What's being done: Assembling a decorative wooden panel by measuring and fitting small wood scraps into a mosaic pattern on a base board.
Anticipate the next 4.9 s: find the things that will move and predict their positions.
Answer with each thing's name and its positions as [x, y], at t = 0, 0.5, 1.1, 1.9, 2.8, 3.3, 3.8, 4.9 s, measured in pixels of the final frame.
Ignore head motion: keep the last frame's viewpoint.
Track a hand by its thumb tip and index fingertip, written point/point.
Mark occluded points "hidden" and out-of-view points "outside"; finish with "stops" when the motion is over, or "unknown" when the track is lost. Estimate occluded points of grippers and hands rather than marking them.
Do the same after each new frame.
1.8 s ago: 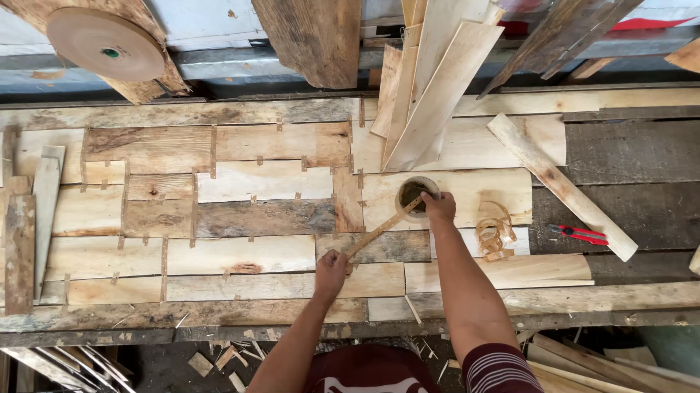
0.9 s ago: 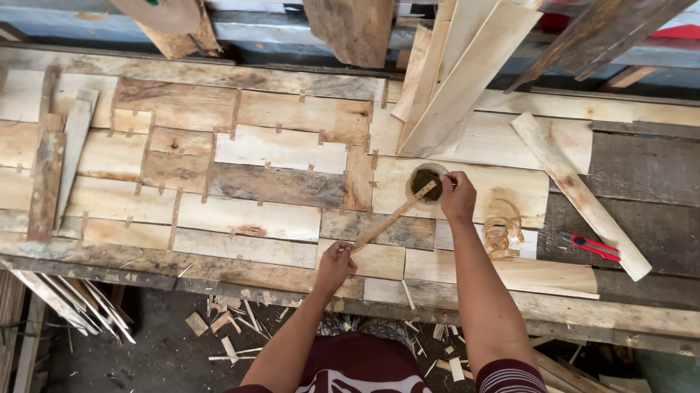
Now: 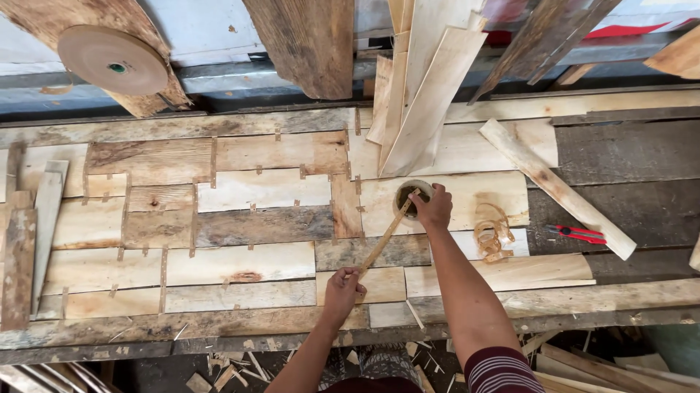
brown paper tape strip: [385, 238] [385, 239] [386, 237] [348, 267] [323, 287] [322, 288] [319, 283] [314, 278]
left hand: [356, 272]/[360, 273] [355, 274]/[359, 279] [353, 275]/[356, 278] [337, 323]/[339, 326] [325, 343]/[324, 350] [324, 343]/[324, 348] [302, 275]/[301, 262] [305, 257]/[301, 233]
right hand: [409, 195]/[434, 185] [411, 195]/[432, 191] [418, 198]/[431, 187] [359, 213]/[363, 211] [322, 232]/[327, 232] [319, 232]/[324, 232] [316, 234]/[320, 225] [318, 231]/[326, 232]

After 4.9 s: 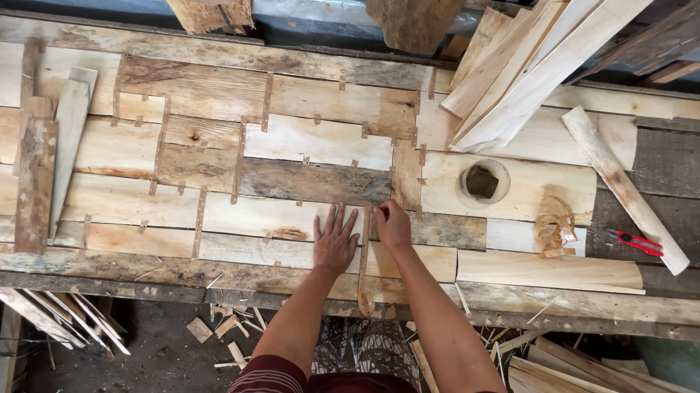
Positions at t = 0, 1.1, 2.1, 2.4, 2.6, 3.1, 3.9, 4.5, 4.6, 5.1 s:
left hand: [357, 235]/[355, 209] [357, 235]/[354, 209] [367, 220]/[358, 211] [370, 220]/[357, 213] [369, 221]/[358, 212] [371, 216]/[359, 212] [371, 225]/[358, 208] [370, 229]/[355, 201] stops

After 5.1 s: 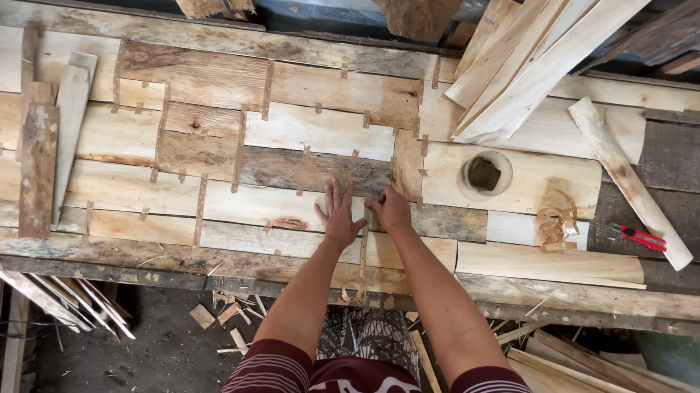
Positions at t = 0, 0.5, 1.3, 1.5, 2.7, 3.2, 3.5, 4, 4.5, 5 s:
left hand: [365, 223]/[350, 184] [368, 225]/[341, 181] [366, 227]/[341, 183] [366, 224]/[341, 180] [366, 230]/[343, 180] [366, 240]/[345, 181] [363, 230]/[346, 180] [363, 229]/[346, 180] [364, 230]/[348, 180] [360, 234]/[347, 197]
right hand: [365, 205]/[383, 203] [364, 203]/[384, 206] [365, 197]/[383, 207] [369, 201]/[380, 207] [370, 230]/[377, 237] [372, 228]/[378, 238] [368, 230]/[379, 240] [362, 237]/[379, 239] [360, 247]/[379, 241] [360, 245]/[379, 238]

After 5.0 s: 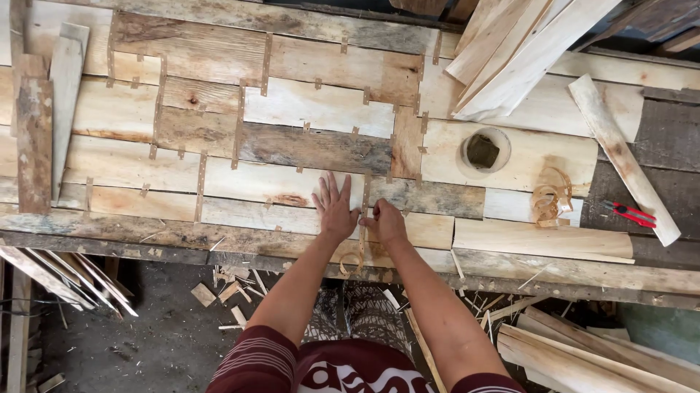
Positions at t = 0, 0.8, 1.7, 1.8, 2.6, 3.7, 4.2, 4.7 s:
brown paper tape strip: [362, 229] [362, 229] [360, 230] [360, 230] [363, 229] [361, 231] [357, 245] [358, 254]
left hand: [359, 211]/[346, 175] [365, 236]/[354, 182] [357, 252]/[355, 182] [358, 251]/[356, 182] [365, 222]/[359, 184] [361, 222]/[357, 182] [359, 262]/[346, 260] [354, 257]/[346, 273]
right hand: [359, 222]/[377, 215] [358, 223]/[377, 215] [359, 224]/[372, 212] [360, 230]/[372, 217] [361, 209]/[375, 214] [356, 245]/[367, 221] [354, 243]/[370, 225] [356, 237]/[370, 227]

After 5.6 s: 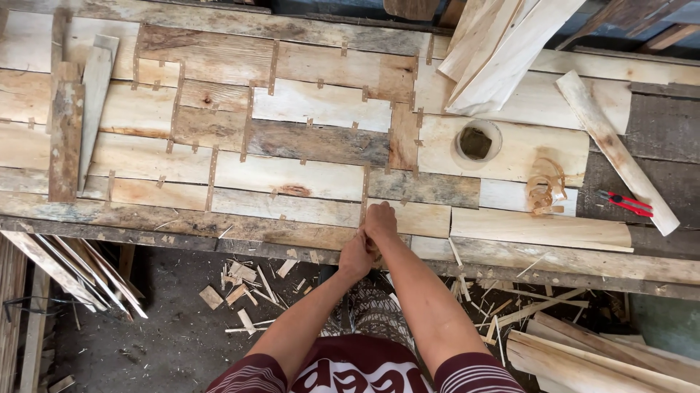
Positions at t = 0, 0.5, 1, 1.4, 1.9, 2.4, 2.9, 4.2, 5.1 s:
brown paper tape strip: [366, 238] [363, 241] [351, 246] [340, 242] [368, 241] [433, 233] [437, 232] [440, 228] [437, 225]
left hand: [372, 251]/[366, 236] [382, 262]/[381, 245] [352, 251]/[349, 242] [337, 243]/[337, 241] [362, 237]/[363, 237] [430, 237]/[432, 224] [433, 234]/[433, 228] [436, 230]/[433, 225] [432, 222]/[429, 220]
right hand: [360, 229]/[372, 218] [357, 235]/[372, 217] [363, 230]/[375, 219] [363, 237]/[374, 223] [377, 235]/[377, 230] [451, 254]/[460, 246] [497, 215]/[490, 218] [475, 238]/[465, 220] [476, 234]/[462, 222]

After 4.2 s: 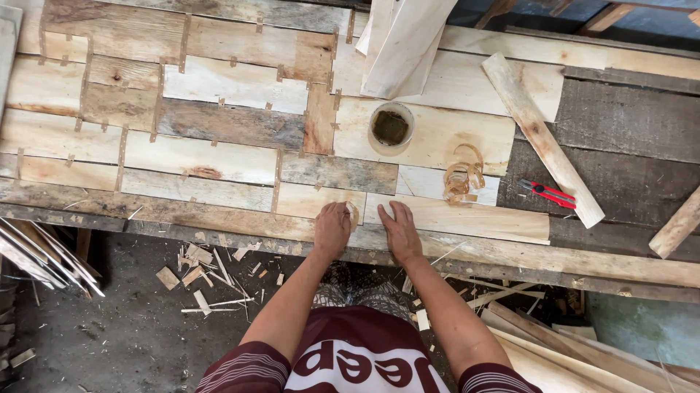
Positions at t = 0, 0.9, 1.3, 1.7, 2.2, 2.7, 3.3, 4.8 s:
brown paper tape strip: [352, 214] [350, 210] [343, 205] [342, 191] [378, 186] [396, 162] [399, 137] [392, 150]
left hand: [347, 215]/[346, 210] [344, 208]/[344, 205] [341, 200]/[341, 200] [340, 194]/[339, 189] [374, 183]/[374, 183] [386, 170]/[385, 174] [395, 141]/[386, 155] [388, 159]/[389, 169]
right hand: [388, 224]/[379, 206] [389, 221]/[376, 207] [381, 212]/[378, 206] [382, 205]/[382, 201] [391, 184]/[382, 174] [409, 151]/[412, 155] [394, 140]/[447, 122] [391, 142]/[433, 121]

